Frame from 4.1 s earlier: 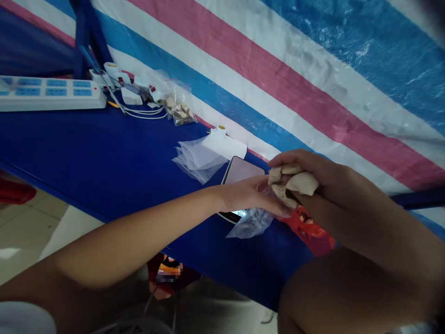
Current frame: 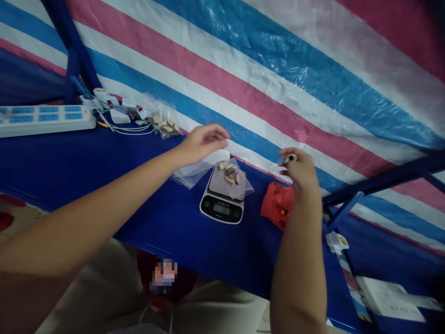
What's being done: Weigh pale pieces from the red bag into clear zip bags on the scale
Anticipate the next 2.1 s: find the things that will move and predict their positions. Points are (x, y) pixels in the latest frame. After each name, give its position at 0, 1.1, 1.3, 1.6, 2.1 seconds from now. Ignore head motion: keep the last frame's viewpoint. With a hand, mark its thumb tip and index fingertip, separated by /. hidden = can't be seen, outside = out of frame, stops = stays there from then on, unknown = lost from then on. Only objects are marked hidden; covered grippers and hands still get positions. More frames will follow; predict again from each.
handful of pale pieces: (291, 159) (265, 183) (268, 183) (293, 185) (304, 195)
left hand: (223, 151)/(227, 143) (191, 147)/(172, 158) (200, 157)/(183, 167) (209, 169)/(194, 177) (208, 170)/(193, 178)
right hand: (283, 166)/(279, 156) (265, 176)/(263, 180) (268, 175)/(264, 180) (294, 180)/(292, 178) (301, 183)/(298, 191)

